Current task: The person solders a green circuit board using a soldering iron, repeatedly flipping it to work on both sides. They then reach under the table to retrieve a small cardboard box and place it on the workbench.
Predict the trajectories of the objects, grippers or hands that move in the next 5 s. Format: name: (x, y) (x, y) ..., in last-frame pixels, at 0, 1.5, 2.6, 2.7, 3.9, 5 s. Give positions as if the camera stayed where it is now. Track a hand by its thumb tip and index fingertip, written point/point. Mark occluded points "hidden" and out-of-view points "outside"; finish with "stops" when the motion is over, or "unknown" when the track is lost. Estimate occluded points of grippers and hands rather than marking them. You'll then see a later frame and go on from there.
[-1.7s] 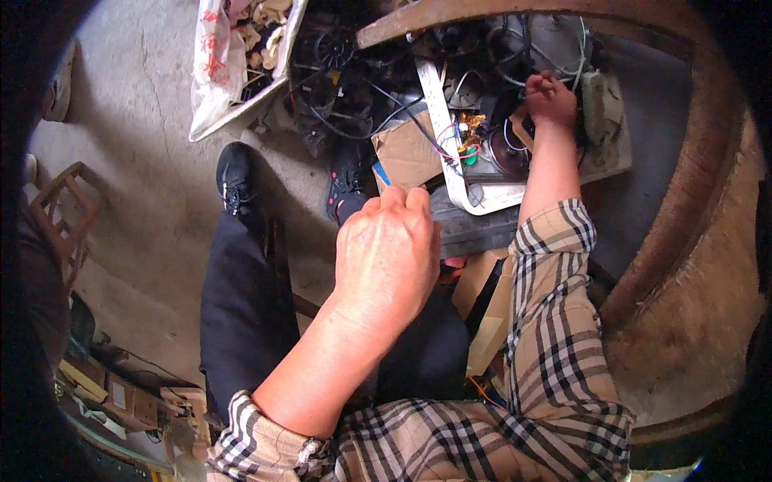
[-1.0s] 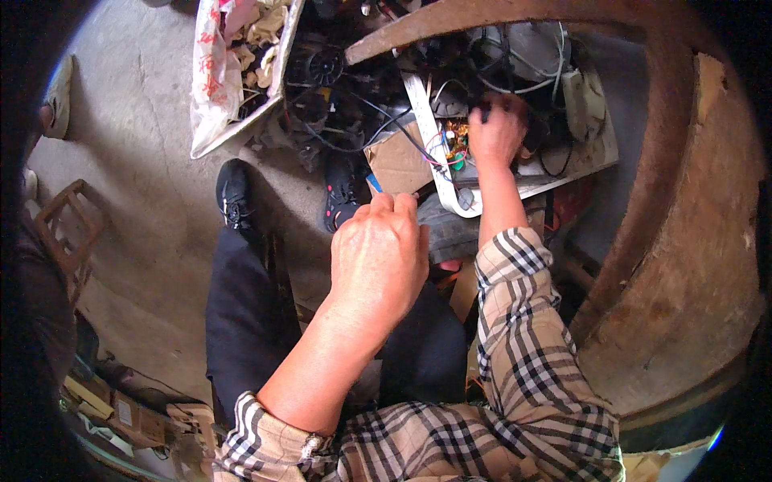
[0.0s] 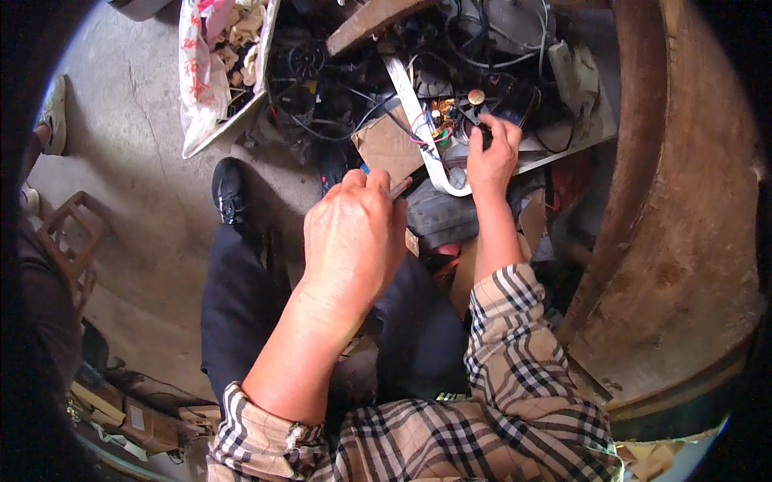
left hand: (396, 208)/(380, 191) (386, 186)/(369, 171) (346, 154)/(324, 142) (347, 154)/(324, 142) (316, 120)/(296, 110) (309, 110)/(292, 97)
right hand: (475, 131)/(481, 117) (428, 199)/(429, 194) (435, 230)/(435, 224) (434, 230)/(434, 224) (442, 147)/(421, 151) (416, 194)/(418, 189)

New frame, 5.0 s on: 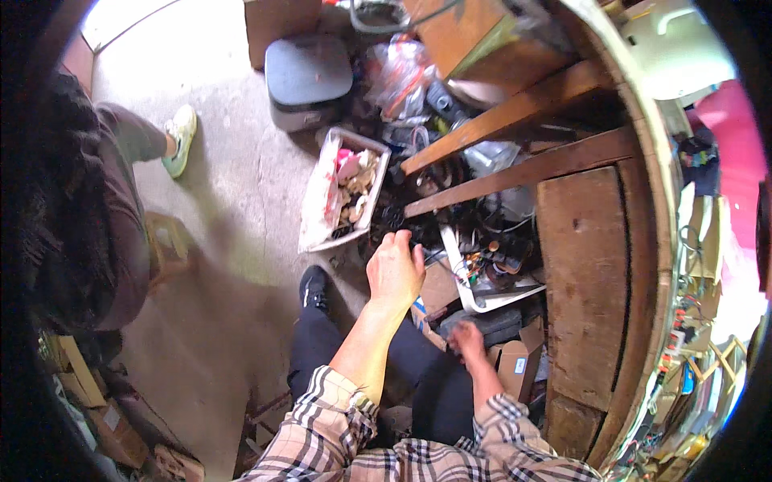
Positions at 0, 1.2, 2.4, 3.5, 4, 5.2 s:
left hand: (417, 246)/(407, 237) (381, 351)/(382, 343) (625, 315)/(673, 285) (631, 329)/(647, 312) (619, 369)/(640, 351) (560, 0)/outside
right hand: (455, 327)/(455, 325) (456, 423)/(464, 408) (447, 393)/(454, 381) (481, 395)/(483, 381) (539, 434)/(546, 420) (600, 377)/(620, 362)

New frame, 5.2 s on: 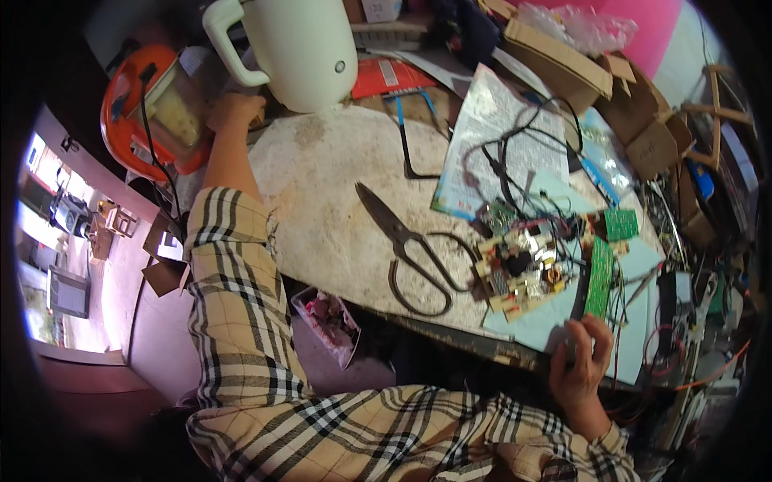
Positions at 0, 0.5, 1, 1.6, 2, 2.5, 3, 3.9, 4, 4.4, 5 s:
small taped cardboard box: (251, 106) (202, 158) (418, 380) (474, 423) (545, 422) (621, 380) (613, 362) (604, 368) stops
large black scissors: (408, 245) (408, 245) (418, 233) (431, 220) (603, 297) (605, 378) (626, 378) (616, 391) (615, 392) (620, 391) (615, 375)
left hand: (261, 100)/(236, 102) (185, 170)/(192, 164) (283, 384)/(368, 344) (373, 438)/(414, 360) (504, 385)/(487, 332) (575, 336)/(542, 309) (546, 377)/(557, 345) (530, 383)/(571, 343) stops
right hand: (565, 347)/(573, 324) (481, 329)/(484, 317) (412, 249)/(415, 222) (417, 218)/(432, 228) (574, 341)/(564, 311) (588, 402)/(585, 395) (608, 403)/(604, 399) (611, 408)/(600, 409) (609, 408)/(600, 410) (617, 406)/(606, 410) (607, 389)/(601, 394)

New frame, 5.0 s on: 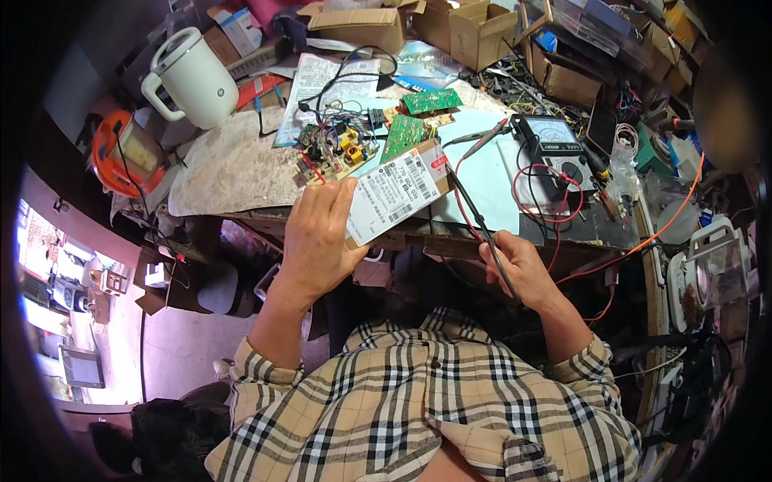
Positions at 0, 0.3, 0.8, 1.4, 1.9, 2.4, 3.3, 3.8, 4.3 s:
small taped cardboard box: (396, 193) (393, 191) (394, 186) (392, 182) (422, 222) (399, 215) (367, 194) (376, 174) (355, 164)
large black scissors: (482, 229) (489, 230) (485, 231) (468, 237) (491, 237) (528, 229) (466, 256) (465, 257) (473, 250)
left hand: (359, 240)/(351, 179) (355, 240)/(349, 178) (376, 229)/(359, 165) (376, 226)/(361, 162) (410, 255)/(382, 195) (380, 238)/(362, 196) (316, 199)/(366, 187) (322, 170)/(378, 164) (342, 164)/(365, 158)
right hand: (482, 247)/(489, 261) (497, 236)/(486, 261) (495, 237)/(478, 256) (461, 278)/(482, 259) (497, 277)/(482, 272) (528, 261)/(509, 262) (468, 295)/(465, 289) (468, 296)/(464, 290) (473, 294)/(470, 287)

